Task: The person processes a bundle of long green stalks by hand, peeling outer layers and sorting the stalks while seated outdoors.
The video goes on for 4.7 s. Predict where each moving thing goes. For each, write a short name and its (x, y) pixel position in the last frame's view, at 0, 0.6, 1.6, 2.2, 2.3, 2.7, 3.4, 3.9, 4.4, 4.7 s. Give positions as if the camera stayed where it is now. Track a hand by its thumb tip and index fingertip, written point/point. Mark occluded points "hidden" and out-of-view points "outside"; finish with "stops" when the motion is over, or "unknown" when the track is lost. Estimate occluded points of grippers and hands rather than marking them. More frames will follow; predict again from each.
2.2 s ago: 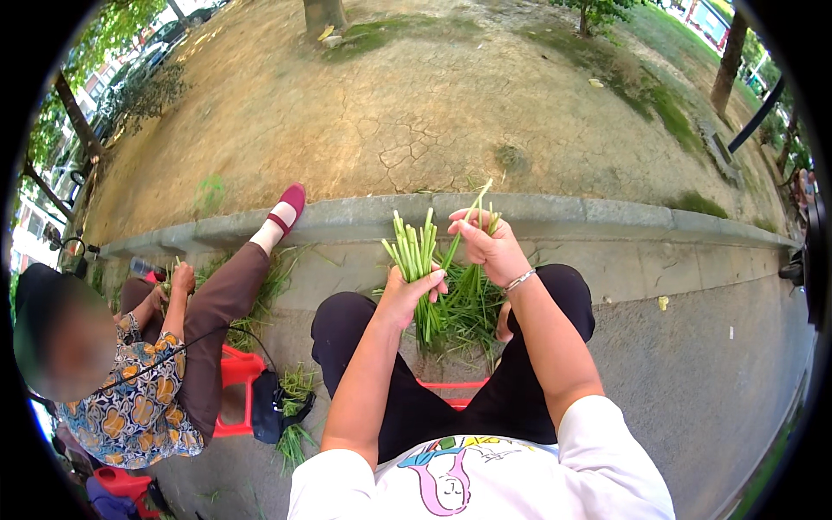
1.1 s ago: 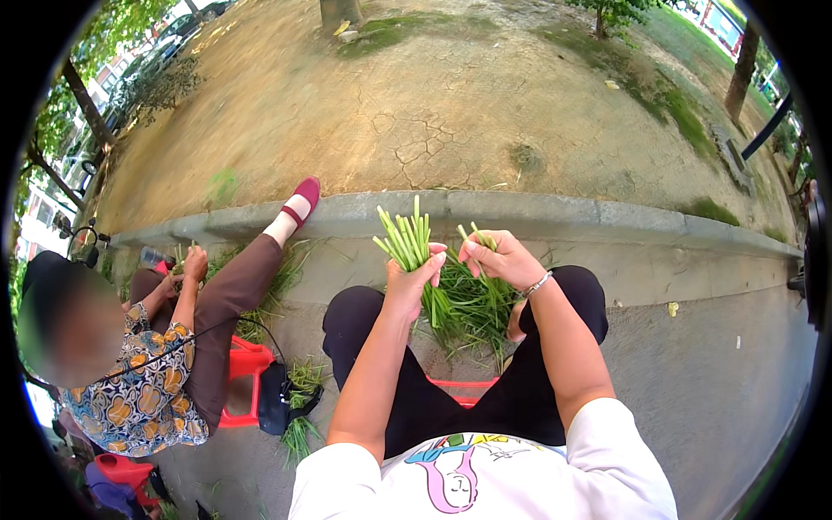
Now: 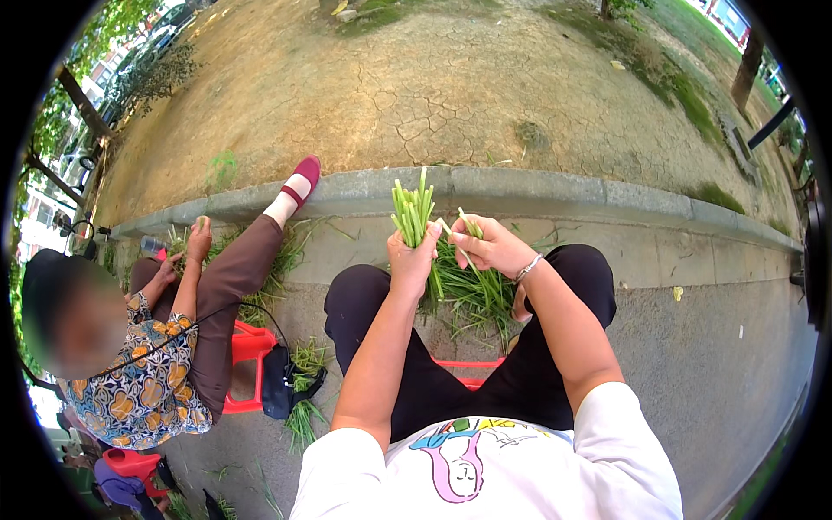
large bundle of green stalks: (417, 240) (419, 244) (439, 247) (440, 248) (437, 248) (423, 244) (393, 247) (384, 244) (413, 245) (423, 244)
small bunch of green stalks: (482, 244) (491, 235) (485, 234) (479, 243) (482, 243) (487, 243) (511, 230) (529, 215) (493, 247) (489, 247)
left hand: (439, 225)/(437, 230) (444, 230)/(441, 234) (466, 242)/(462, 239) (463, 244)/(469, 232) (462, 243)/(466, 233) (446, 235)/(445, 234) (385, 212)/(389, 224) (399, 215)/(395, 215) (439, 227)/(439, 217) (450, 234)/(449, 235)
right hand: (455, 234)/(455, 240) (476, 210)/(465, 216) (461, 221)/(465, 225) (458, 230)/(459, 238) (457, 230)/(458, 236) (457, 248)/(462, 236) (481, 235)/(490, 233) (503, 197)/(496, 200) (462, 239)/(456, 250) (456, 245)/(456, 253)

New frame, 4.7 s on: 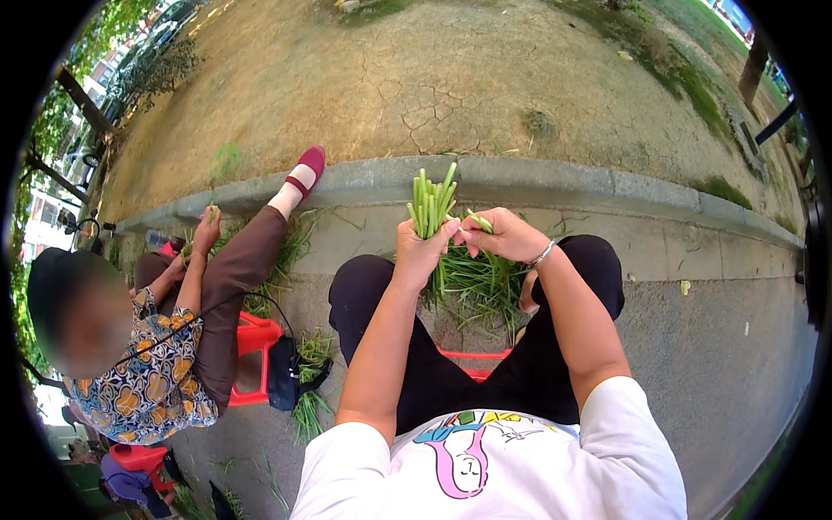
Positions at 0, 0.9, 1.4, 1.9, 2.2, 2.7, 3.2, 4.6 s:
large bundle of green stalks: (429, 234) (431, 236) (424, 235) (404, 232) (420, 234) (405, 234) (395, 238) (427, 245)
small bunch of green stalks: (497, 237) (498, 238) (501, 234) (506, 231) (496, 240) (530, 206) (603, 191) (509, 224)
left hand: (457, 224)/(455, 225) (458, 226)/(456, 227) (451, 225)/(448, 228) (423, 208)/(423, 212) (446, 219)/(446, 216) (429, 214)/(430, 213) (410, 212)/(410, 212) (445, 227)/(447, 225)
right hand: (463, 235)/(463, 243) (464, 241)/(470, 244) (472, 237)/(479, 239) (474, 225)/(472, 237) (462, 235)/(460, 252) (522, 170)/(515, 190) (641, 162)/(624, 165) (481, 207)/(486, 211)

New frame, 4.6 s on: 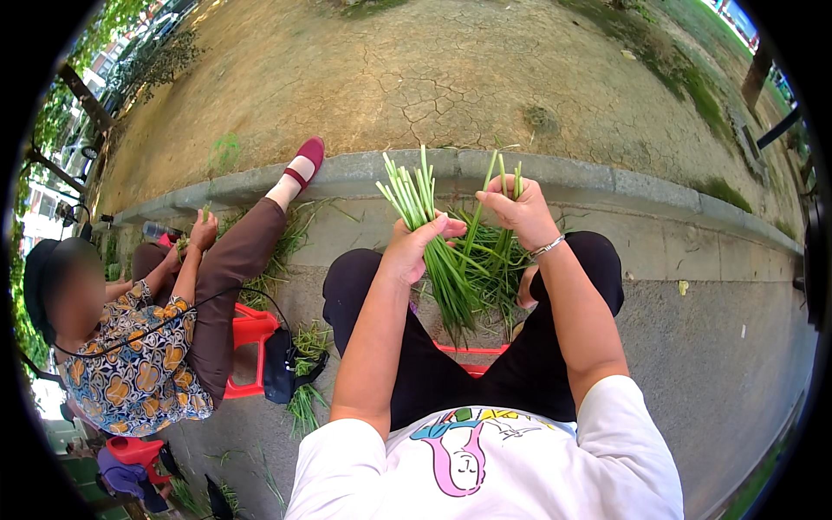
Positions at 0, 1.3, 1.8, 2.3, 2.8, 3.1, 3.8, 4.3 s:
large bundle of green stalks: (426, 234) (441, 219) (445, 218) (427, 216) (412, 205) (411, 202) (402, 206) (405, 212)
small bunch of green stalks: (510, 213) (548, 192) (502, 212) (499, 229) (507, 218) (504, 220) (514, 218) (498, 233)
left hand: (445, 216)/(447, 215) (472, 216)/(472, 205) (474, 214)/(466, 210) (452, 205)/(447, 203) (431, 187)/(429, 189) (430, 179)/(429, 178) (418, 182)/(413, 183) (418, 187)/(411, 187)
right hand: (482, 196)/(487, 200) (518, 171)/(527, 178) (471, 197)/(475, 201) (469, 236)/(463, 229) (471, 213)/(471, 213) (471, 217)/(472, 216) (489, 229)/(484, 215) (464, 245)/(473, 241)

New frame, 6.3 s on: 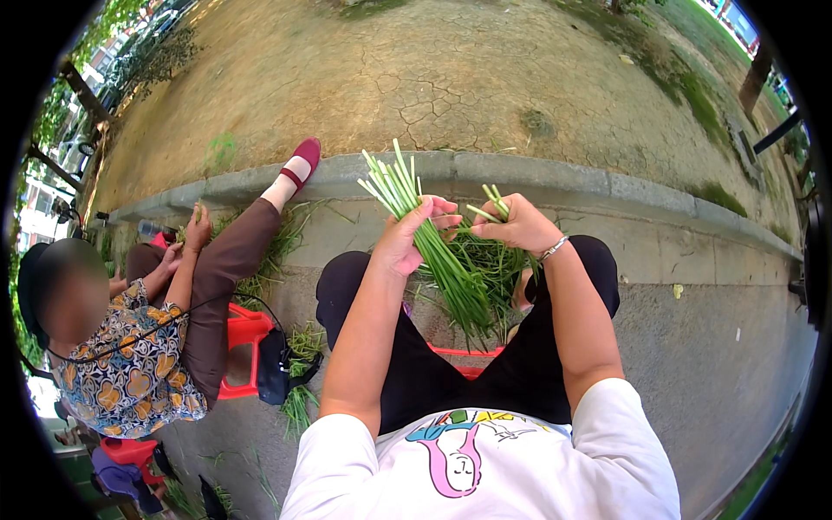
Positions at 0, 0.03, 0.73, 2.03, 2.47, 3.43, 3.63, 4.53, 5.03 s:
large bundle of green stalks: (422, 227) (420, 227) (392, 229) (438, 264) (436, 265) (443, 269) (452, 272) (451, 264) (437, 245)
small bunch of green stalks: (510, 224) (517, 221) (538, 209) (536, 223) (571, 208) (518, 234) (513, 237) (520, 233) (538, 205)
left hand: (431, 199)/(441, 204) (428, 197)/(439, 202) (407, 201)/(411, 199) (464, 257)/(467, 255) (463, 261)/(462, 260) (466, 266)/(470, 264) (477, 271)/(481, 265) (474, 255)/(482, 246) (462, 230)/(469, 228)
right hand: (477, 231)/(482, 231) (482, 226)/(489, 229) (510, 205)/(516, 206) (515, 190)/(521, 196) (560, 168)/(561, 173) (487, 218)/(483, 216) (476, 226)/(475, 227) (495, 206)/(489, 217) (529, 170)/(525, 185)

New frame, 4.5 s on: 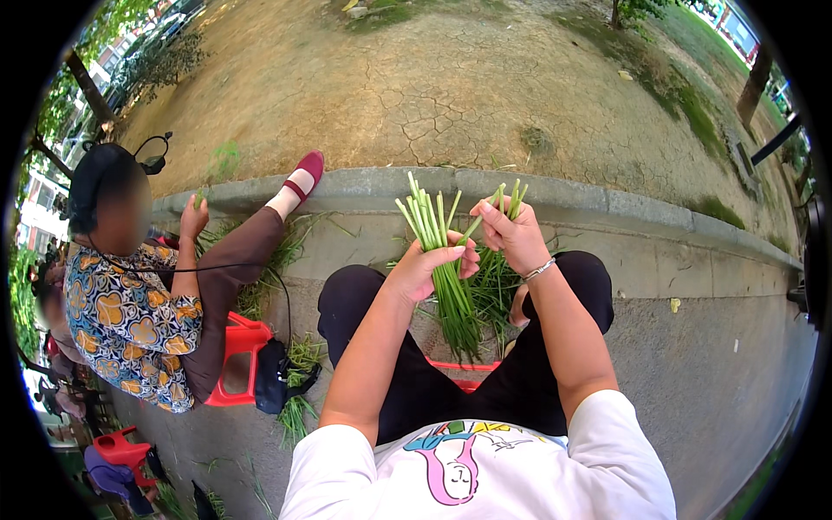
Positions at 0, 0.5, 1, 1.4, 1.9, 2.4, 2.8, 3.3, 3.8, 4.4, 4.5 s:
large bundle of green stalks: (441, 260) (429, 244) (406, 242) (449, 259) (446, 255) (445, 254) (439, 245) (408, 240) (411, 250) (432, 249) (430, 244)
small bunch of green stalks: (506, 230) (524, 205) (548, 211) (524, 229) (504, 238) (498, 245) (500, 234) (521, 234) (534, 232) (527, 222) (521, 222)
left hand: (463, 252)/(471, 244) (453, 230)/(459, 229) (424, 231)/(428, 228) (478, 253)/(483, 247) (477, 255)/(472, 250) (471, 250)/(469, 250) (464, 238)/(466, 237) (429, 221)/(433, 221) (433, 236)/(435, 236) (460, 250)/(461, 249) (458, 248)/(460, 242)
right hand: (482, 205)/(477, 215) (515, 172)/(512, 187) (549, 169)/(554, 185) (508, 190)/(519, 208) (475, 228)/(484, 236) (471, 245)/(475, 241) (475, 242)/(478, 233) (495, 234)/(498, 227) (510, 227)/(514, 221) (497, 219)/(498, 216) (493, 220)/(493, 219)

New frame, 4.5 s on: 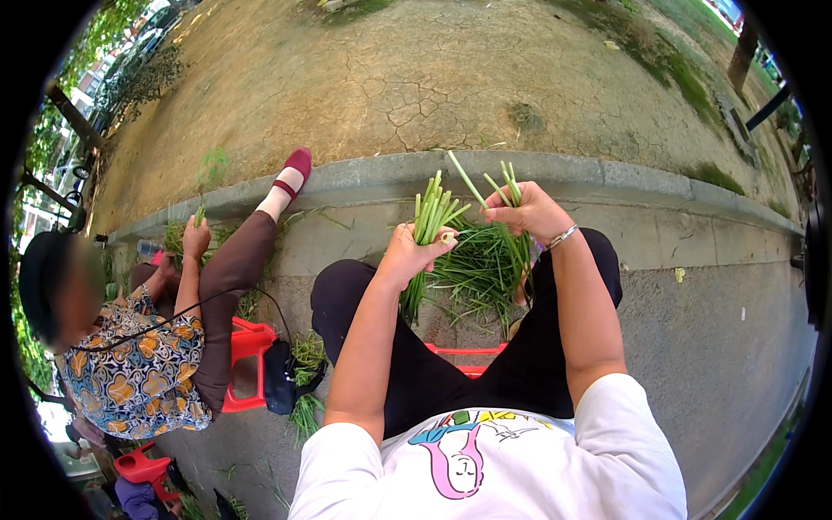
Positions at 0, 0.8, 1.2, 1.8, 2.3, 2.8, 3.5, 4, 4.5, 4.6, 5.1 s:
large bundle of green stalks: (424, 244) (418, 229) (414, 232) (407, 230) (405, 228) (392, 228) (411, 227) (417, 230) (411, 230) (412, 230) (404, 225)
small bunch of green stalks: (517, 214) (486, 223) (485, 224) (489, 225) (495, 221) (501, 219) (488, 218) (481, 220) stops
left hand: (453, 246)/(455, 239) (446, 213)/(444, 217) (441, 214)/(441, 214) (428, 216)/(433, 213) (426, 206)/(428, 204) (416, 206)/(418, 209) (443, 213)/(438, 206) (445, 215)/(445, 215) (438, 213)/(437, 217) (439, 213)/(438, 217) (427, 206)/(427, 210)
right hand: (487, 215)/(487, 213) (456, 234)/(463, 228) (455, 230)/(461, 227) (459, 224)/(461, 227) (465, 218)/(465, 222) (472, 217)/(474, 221) (462, 219)/(462, 217) (453, 230)/(458, 226) stops

